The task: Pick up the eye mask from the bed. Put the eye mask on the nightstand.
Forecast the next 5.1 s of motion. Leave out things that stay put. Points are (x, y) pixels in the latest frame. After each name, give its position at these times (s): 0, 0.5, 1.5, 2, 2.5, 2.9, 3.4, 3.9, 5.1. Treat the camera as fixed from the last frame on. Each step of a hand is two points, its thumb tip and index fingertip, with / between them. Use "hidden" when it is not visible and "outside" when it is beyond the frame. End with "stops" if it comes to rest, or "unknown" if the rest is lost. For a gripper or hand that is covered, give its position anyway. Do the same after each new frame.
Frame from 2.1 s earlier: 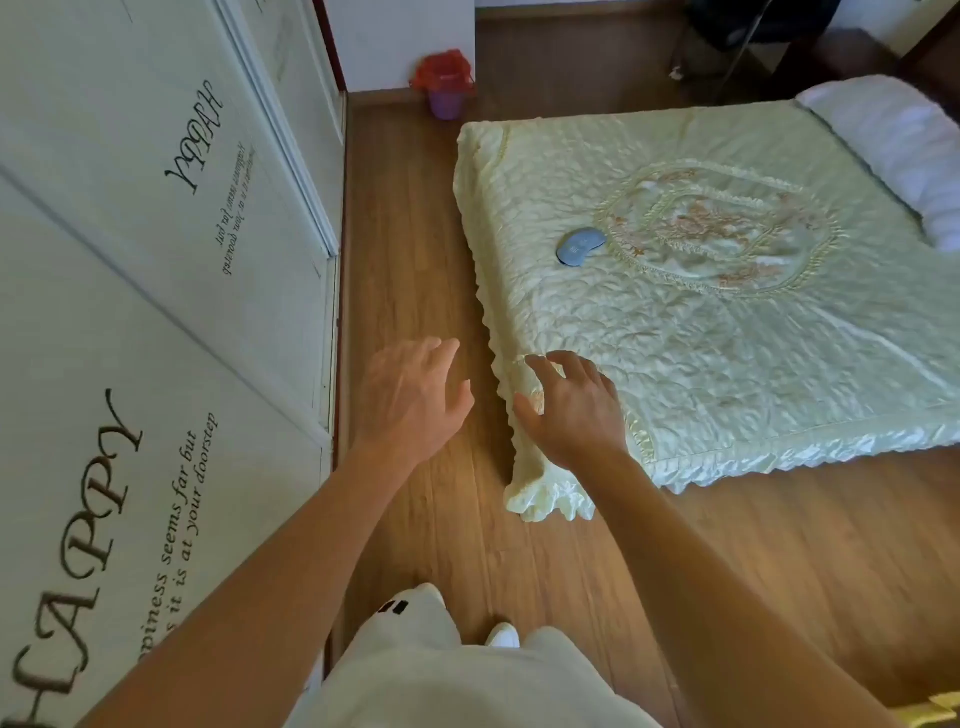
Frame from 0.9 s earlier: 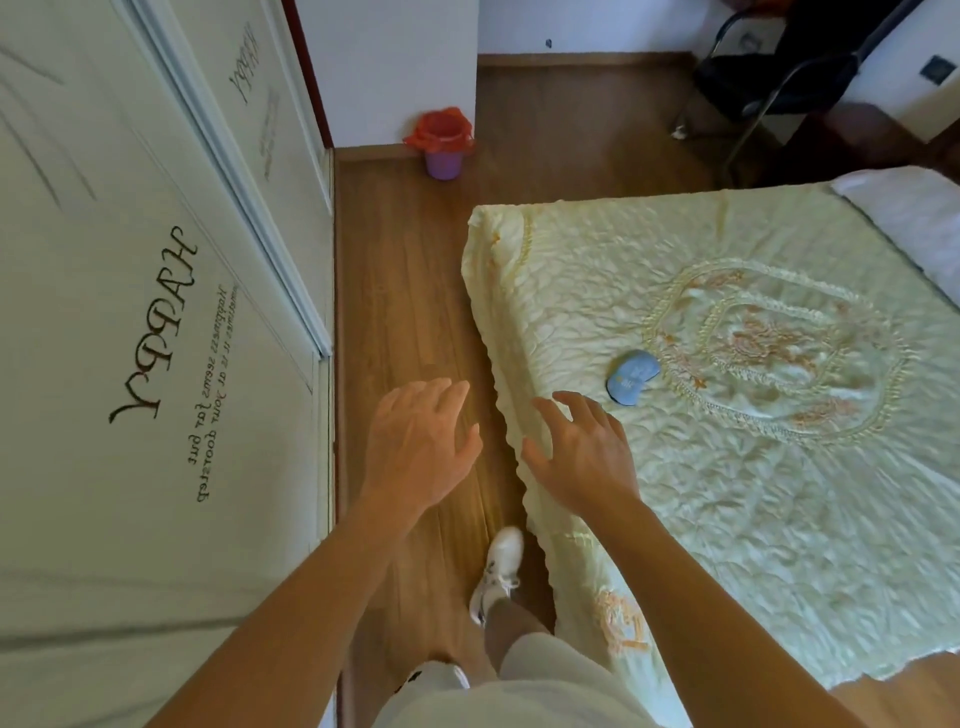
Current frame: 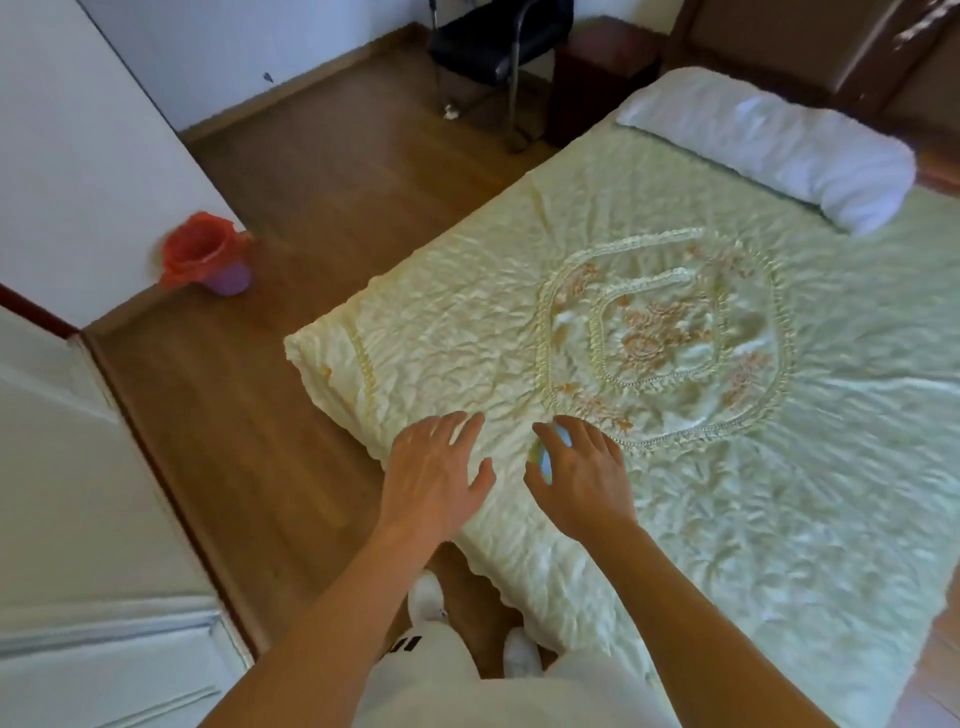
light blue eye mask with black lining: (547, 453) (547, 453) (547, 453) (577, 463) (623, 403) (642, 349) (637, 320) (614, 346) (525, 313)
left hand: (489, 458)/(475, 415) (533, 426)/(545, 402) (534, 458)/(564, 463) (563, 463)/(577, 466) (626, 409)/(637, 408) (641, 354)/(647, 354) (631, 351)/(638, 354) (616, 332)/(636, 343) (525, 310)/(537, 314)
right hand: (526, 466)/(538, 430) (583, 454)/(608, 434) (550, 504)/(572, 481) (582, 488)/(587, 479) (634, 379)/(638, 373) (651, 325)/(664, 314) (644, 301)/(657, 265) (647, 372)/(609, 320) (558, 327)/(548, 325)

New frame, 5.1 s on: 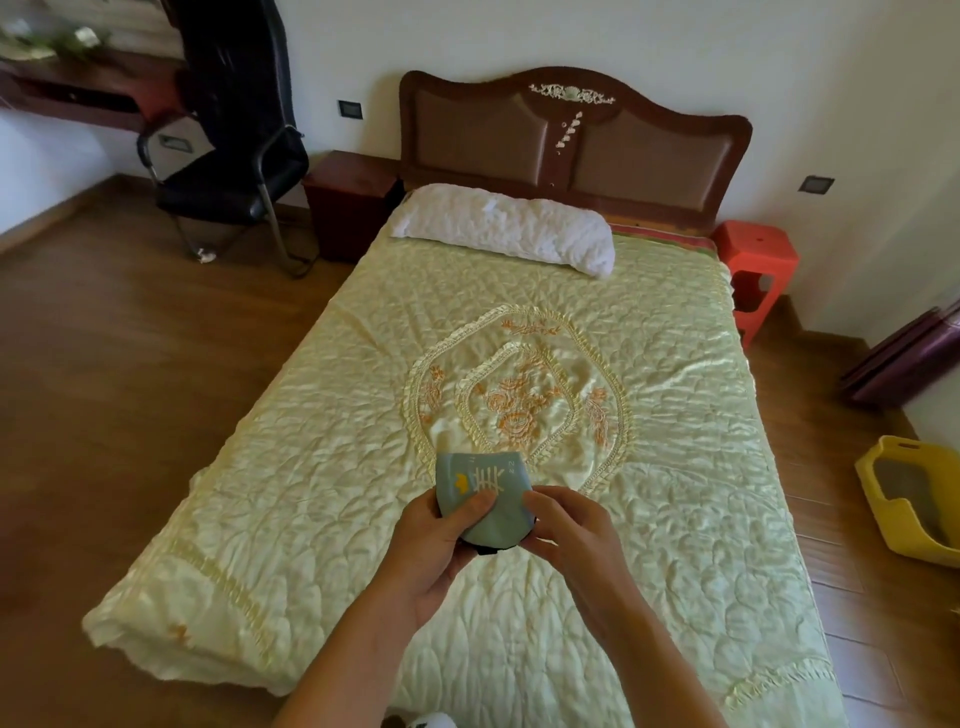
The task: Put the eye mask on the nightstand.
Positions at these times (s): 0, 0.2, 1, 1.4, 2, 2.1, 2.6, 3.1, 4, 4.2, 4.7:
light blue eye mask with black lining: (485, 497) (427, 511) outside outside outside outside outside outside outside outside (31, 166)
left hand: (492, 499)/(489, 487) (433, 509)/(434, 500) outside outside outside outside outside outside outside outside (9, 144)/(33, 159)
right hand: (530, 500)/(512, 498) (470, 503)/(455, 507) outside outside outside outside outside outside outside outside (44, 160)/(51, 173)

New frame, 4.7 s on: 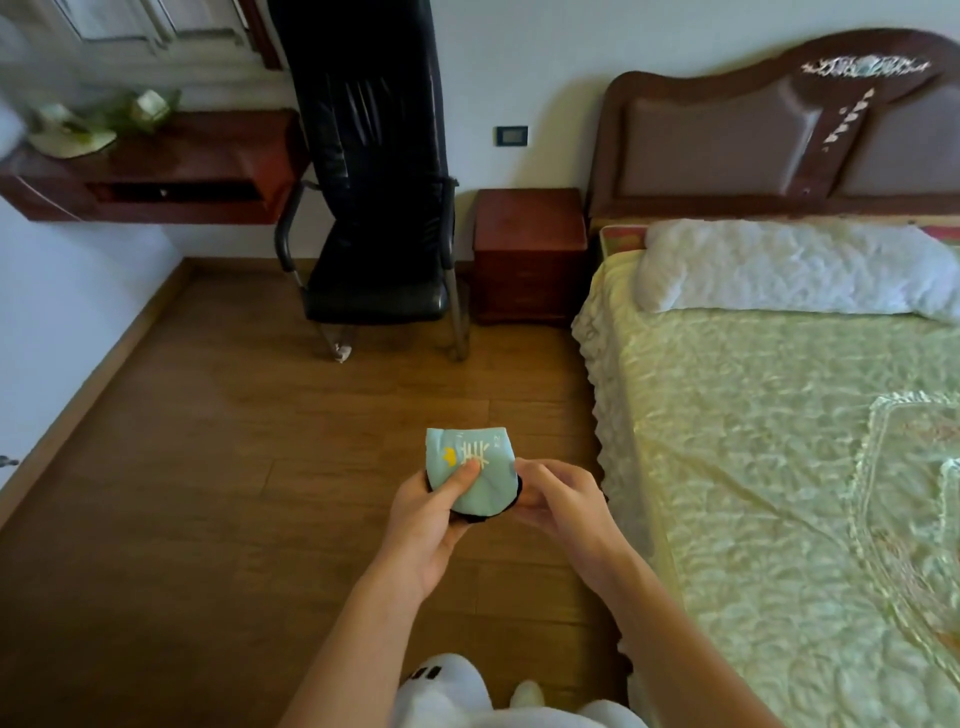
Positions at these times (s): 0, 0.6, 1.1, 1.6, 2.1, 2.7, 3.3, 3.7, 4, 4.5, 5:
light blue eye mask with black lining: (471, 471) (482, 266) (492, 192) (543, 118) (543, 96) (524, 82) (522, 161) (521, 210) (522, 216) (524, 205) (526, 206)
left hand: (480, 467)/(473, 457) (486, 262)/(483, 264) (494, 181)/(491, 189) (546, 114)/(544, 119) (545, 86)/(541, 101) (525, 71)/(523, 83) (523, 159)/(521, 159) (522, 208)/(519, 210) (523, 215)/(520, 216) (527, 214)/(520, 206) (531, 221)/(528, 210)
right hand: (513, 465)/(501, 472) (511, 252)/(502, 274) (514, 186)/(508, 202) (560, 110)/(553, 127) (556, 88)/(551, 101) (537, 76)/(535, 86) (550, 161)/(551, 167) (550, 225)/(553, 220) (548, 231)/(552, 228) stops

